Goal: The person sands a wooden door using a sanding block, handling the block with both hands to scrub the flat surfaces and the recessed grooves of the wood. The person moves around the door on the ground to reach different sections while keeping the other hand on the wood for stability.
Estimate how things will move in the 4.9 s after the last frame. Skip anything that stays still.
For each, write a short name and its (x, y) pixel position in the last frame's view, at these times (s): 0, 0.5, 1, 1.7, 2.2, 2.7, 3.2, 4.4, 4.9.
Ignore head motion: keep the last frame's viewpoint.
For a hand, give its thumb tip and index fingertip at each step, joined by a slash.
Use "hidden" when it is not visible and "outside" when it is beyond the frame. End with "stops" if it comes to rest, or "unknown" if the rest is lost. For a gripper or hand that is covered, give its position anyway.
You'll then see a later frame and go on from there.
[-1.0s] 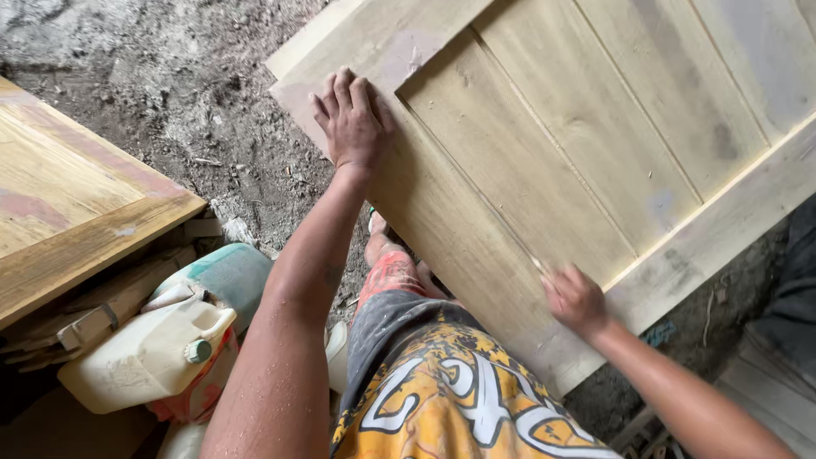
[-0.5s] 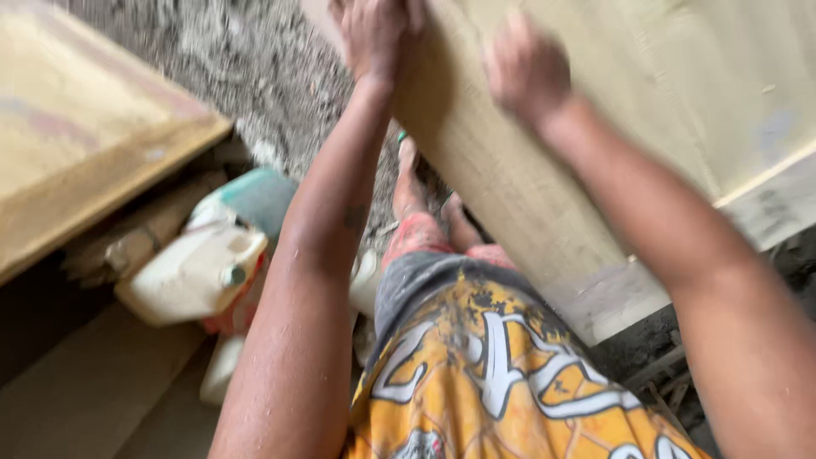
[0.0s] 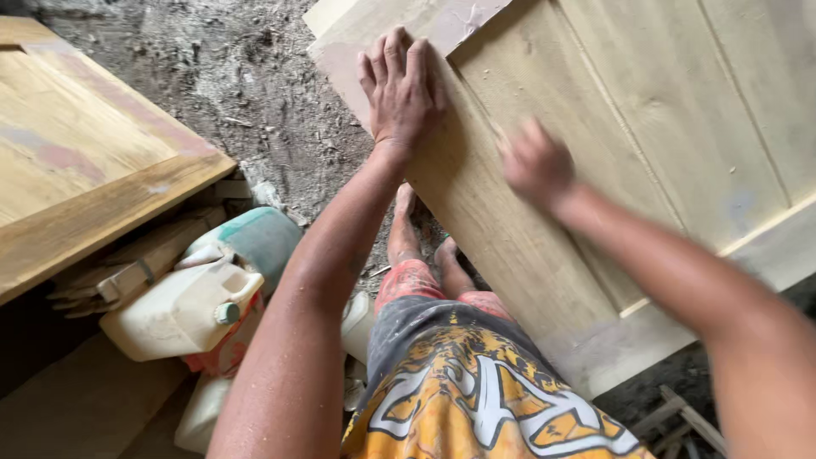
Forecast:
small thin sanding block: (501, 138) (588, 267) (588, 282) (463, 87) (573, 258) (516, 177) (476, 113) (462, 94) (517, 137)
left hand: (429, 76)/(415, 42) (499, 140)/(499, 125) (556, 252)/(552, 227) (343, 116)/(353, 93) (399, 71)/(418, 21) (400, 74)/(416, 21) (396, 74)/(413, 24) (399, 80)/(411, 27) (509, 157)/(517, 152)
right hand: (510, 153)/(515, 157) (592, 278)/(592, 268) (600, 304)/(604, 283) (466, 95)/(466, 68) (566, 243)/(568, 234) (513, 182)/(514, 180) (487, 125)/(486, 127) (466, 103)/(466, 99) (613, 310)/(646, 297)

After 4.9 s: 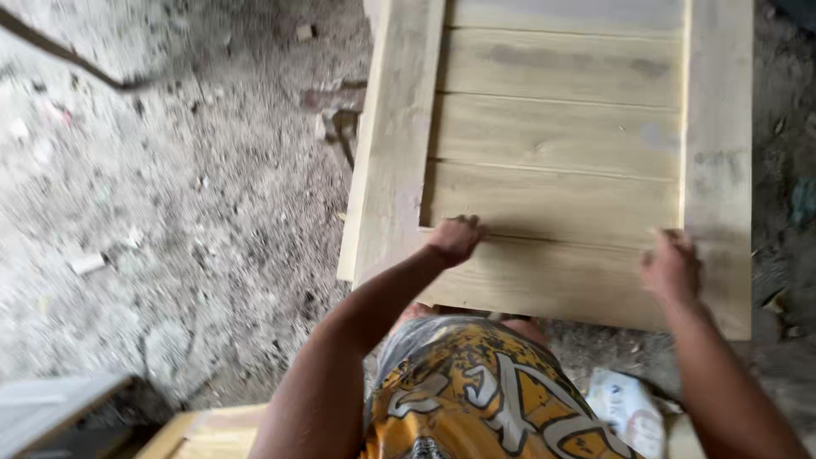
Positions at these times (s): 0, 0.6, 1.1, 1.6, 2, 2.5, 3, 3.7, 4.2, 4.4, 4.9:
small thin sanding block: (474, 223) (519, 245) (529, 240) (653, 257) (472, 243) (636, 264) (571, 257) (487, 248) (544, 252) (460, 244) (594, 261)
left hand: (481, 236)/(483, 229) (506, 245)/(514, 246) (520, 245)/(530, 241) (618, 261)/(626, 260) (466, 249)/(486, 239) (598, 266)/(615, 259) (556, 261)/(565, 259) (482, 252)/(485, 245) (525, 259)/(550, 250) (453, 250)/(465, 243) (565, 263)/(584, 256)
right hand: (644, 254)/(652, 228) (715, 267)/(749, 261) (702, 270)/(724, 267) (706, 266)/(744, 260) (705, 269)/(743, 264) (719, 270)/(751, 265) (697, 286)/(740, 272) (699, 278)/(738, 275) (713, 275)/(744, 270) (705, 273)/(741, 266) (720, 268)/(746, 263)

